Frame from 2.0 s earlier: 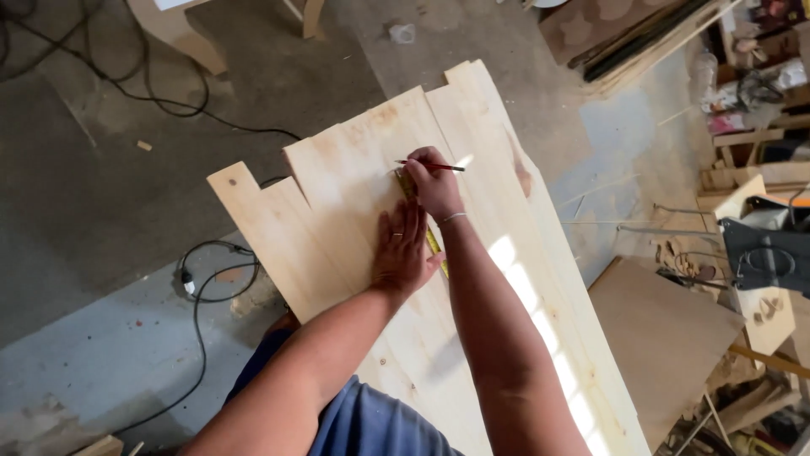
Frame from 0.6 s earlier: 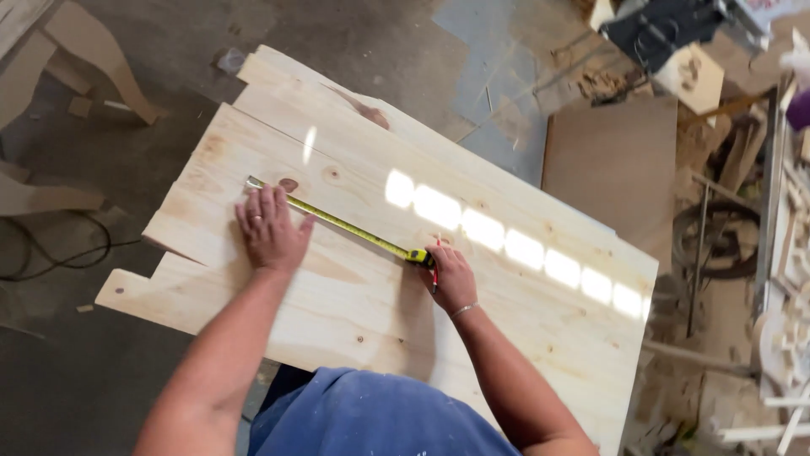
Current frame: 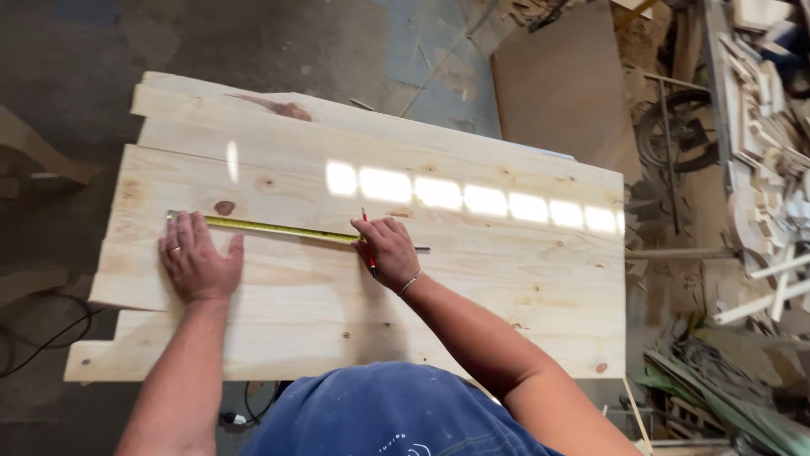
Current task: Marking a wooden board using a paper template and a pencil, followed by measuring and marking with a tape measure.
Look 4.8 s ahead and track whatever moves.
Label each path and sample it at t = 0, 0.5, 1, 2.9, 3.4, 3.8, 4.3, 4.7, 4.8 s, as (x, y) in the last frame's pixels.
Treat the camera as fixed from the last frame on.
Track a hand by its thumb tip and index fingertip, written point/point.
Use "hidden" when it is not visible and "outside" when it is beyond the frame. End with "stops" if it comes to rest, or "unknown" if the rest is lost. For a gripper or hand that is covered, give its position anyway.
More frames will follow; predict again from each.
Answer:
yellow and black tape measure: (323, 236) (212, 224) (293, 231) hidden hidden hidden (330, 233) (344, 232) (348, 233)
red pencil: (370, 247) (215, 220) (238, 154) (607, 252) (630, 293) (527, 275) (412, 239) (386, 236) (392, 236)
right hand: (354, 244)/(353, 224) (228, 213)/(200, 204) (250, 160)/(234, 141) (604, 257)/(612, 246) (621, 290)/(623, 288) (524, 273)/(522, 265) (402, 258)/(407, 222) (383, 249)/(385, 229) (388, 249)/(391, 230)

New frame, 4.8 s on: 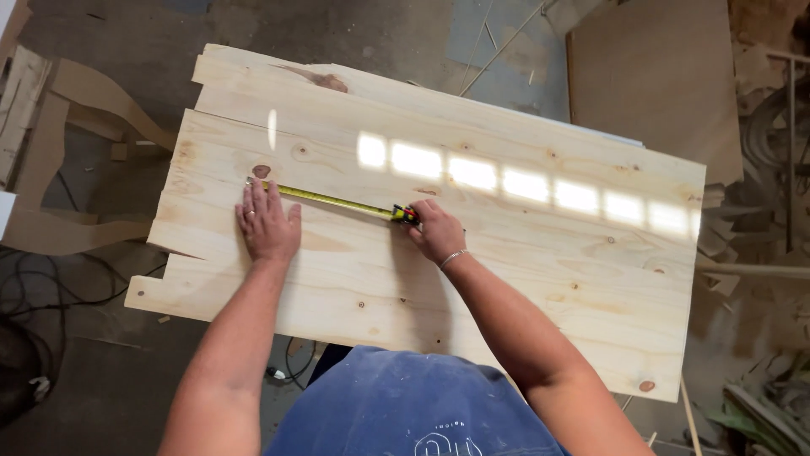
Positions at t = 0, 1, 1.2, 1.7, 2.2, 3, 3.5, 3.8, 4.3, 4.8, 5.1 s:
yellow and black tape measure: (370, 210) (380, 212) (379, 212) (384, 215) (386, 214) (384, 210) (382, 212) (351, 207) (295, 190) hidden hidden
red pencil: (413, 217) (428, 222) (430, 223) (431, 222) (428, 222) (435, 217) (438, 178) (328, 152) (299, 161) (259, 162) (257, 165)
left hand: (298, 209)/(272, 183) (302, 212)/(276, 187) (303, 211)/(277, 187) (301, 214)/(291, 198) unknown
right hand: (408, 229)/(413, 211) (424, 232)/(420, 214) (421, 232)/(421, 215) (430, 238)/(427, 215) (429, 236)/(426, 213) (433, 228)/(426, 210) (432, 177)/(426, 181) (312, 156)/(311, 163) (280, 167)/(280, 166) (247, 171)/(243, 170) (248, 174)/(244, 171)

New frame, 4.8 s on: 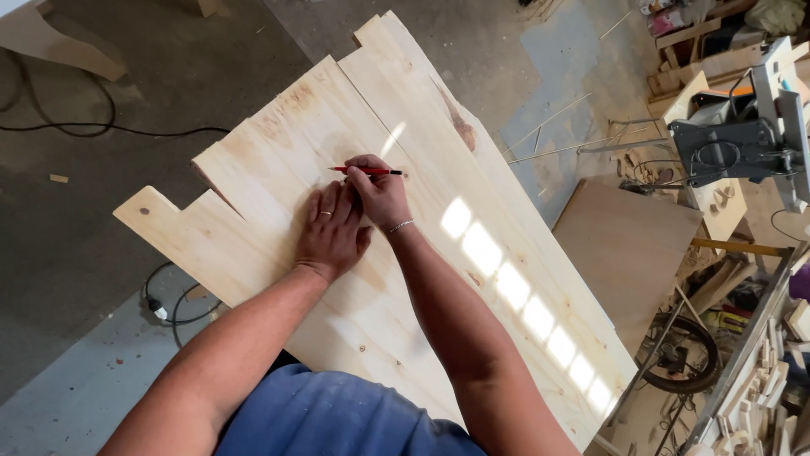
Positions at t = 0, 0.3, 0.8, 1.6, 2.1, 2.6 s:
yellow and black tape measure: hidden hidden hidden (373, 208) (430, 279) (407, 371)
red pencil: (368, 170) (364, 170) (362, 170) (406, 181) (416, 279) (427, 375)
left hand: (369, 228)/(358, 193) (370, 228)/(357, 195) (370, 226)/(356, 196) (370, 228)/(361, 192) (361, 227)/(352, 230) (391, 362)/(379, 362)
right hand: (351, 170)/(347, 166) (348, 172)/(345, 166) (345, 172)/(342, 165) (384, 167)/(381, 158) (446, 298)/(455, 279) (408, 381)/(416, 372)

